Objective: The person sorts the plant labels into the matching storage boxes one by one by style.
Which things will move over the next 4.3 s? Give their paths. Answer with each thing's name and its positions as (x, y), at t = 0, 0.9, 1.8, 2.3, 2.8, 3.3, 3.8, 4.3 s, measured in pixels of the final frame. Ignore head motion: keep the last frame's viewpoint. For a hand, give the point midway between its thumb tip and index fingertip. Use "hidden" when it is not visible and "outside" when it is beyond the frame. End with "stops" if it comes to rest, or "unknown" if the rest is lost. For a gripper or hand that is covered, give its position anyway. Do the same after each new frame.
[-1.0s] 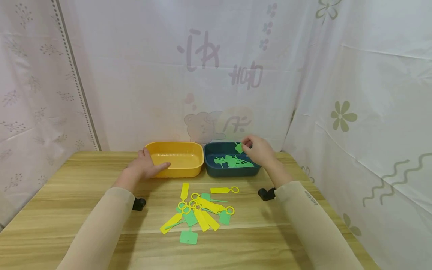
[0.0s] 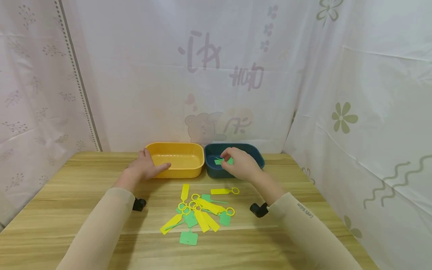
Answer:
green plant label: (190, 220) (190, 220) (194, 223) (194, 222) (195, 214) (202, 196) (212, 173) (230, 157)
green plant label: (189, 238) (189, 238) (187, 226) (191, 225) stops
right hand: (228, 161) (196, 230) (200, 228) (201, 227) (204, 212) (211, 197) (223, 174) (239, 157)

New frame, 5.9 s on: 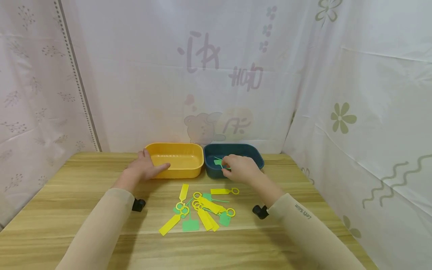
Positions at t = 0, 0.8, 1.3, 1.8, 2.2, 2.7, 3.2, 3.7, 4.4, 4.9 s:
green plant label: (191, 224) (191, 224) (190, 225) (189, 224) (188, 223) (189, 223) (190, 226) (189, 228) (195, 209) (202, 186)
right hand: (230, 170) (201, 211) (197, 223) (196, 224) (196, 222) (195, 221) (196, 223) (199, 224) (204, 206) (211, 185)

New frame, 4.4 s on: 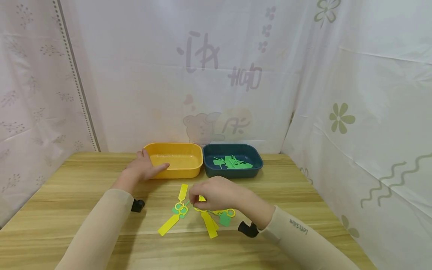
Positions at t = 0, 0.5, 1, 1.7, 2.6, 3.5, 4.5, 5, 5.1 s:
green plant label: (194, 209) (201, 186) (207, 166) (228, 153) hidden hidden hidden hidden hidden
right hand: (203, 206) (210, 185) (222, 164) (241, 153) (244, 159) (215, 178) (198, 206) (201, 212) (201, 213)

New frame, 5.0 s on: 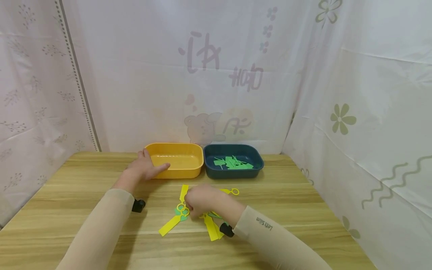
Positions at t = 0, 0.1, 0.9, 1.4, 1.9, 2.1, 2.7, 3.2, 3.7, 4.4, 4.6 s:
green plant label: (182, 214) (181, 214) (180, 209) (183, 196) (195, 174) (200, 165) (222, 149) (236, 150) hidden hidden hidden
right hand: (202, 212) (202, 214) (200, 210) (203, 199) (213, 180) (218, 172) (239, 158) (252, 158) (251, 159) (242, 167) (237, 172)

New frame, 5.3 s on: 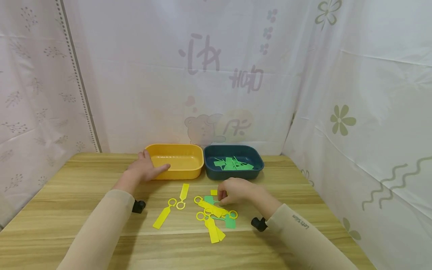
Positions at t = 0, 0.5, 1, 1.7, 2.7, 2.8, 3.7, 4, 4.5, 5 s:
green plant label: (209, 200) (210, 200) (210, 200) (210, 199) (207, 196) (206, 193) (223, 156) (229, 156) hidden hidden
right hand: (227, 204) (228, 204) (229, 205) (228, 205) (225, 197) (225, 194) (240, 161) (245, 155) (245, 161) (238, 178)

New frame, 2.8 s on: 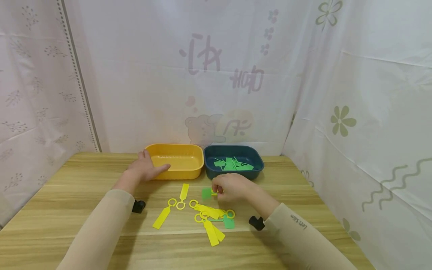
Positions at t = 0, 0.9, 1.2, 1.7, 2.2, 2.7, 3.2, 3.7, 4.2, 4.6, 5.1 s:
green plant label: (207, 194) (223, 157) (230, 156) hidden hidden hidden hidden hidden hidden hidden hidden
green plant label: (229, 223) (229, 223) (229, 223) (229, 223) (229, 223) (229, 223) (229, 223) (215, 221) (213, 219) (213, 216) (211, 214)
right hand: (225, 195) (240, 161) (246, 156) (245, 161) (238, 178) (229, 202) (222, 222) (222, 222) (221, 220) (222, 218) (221, 214)

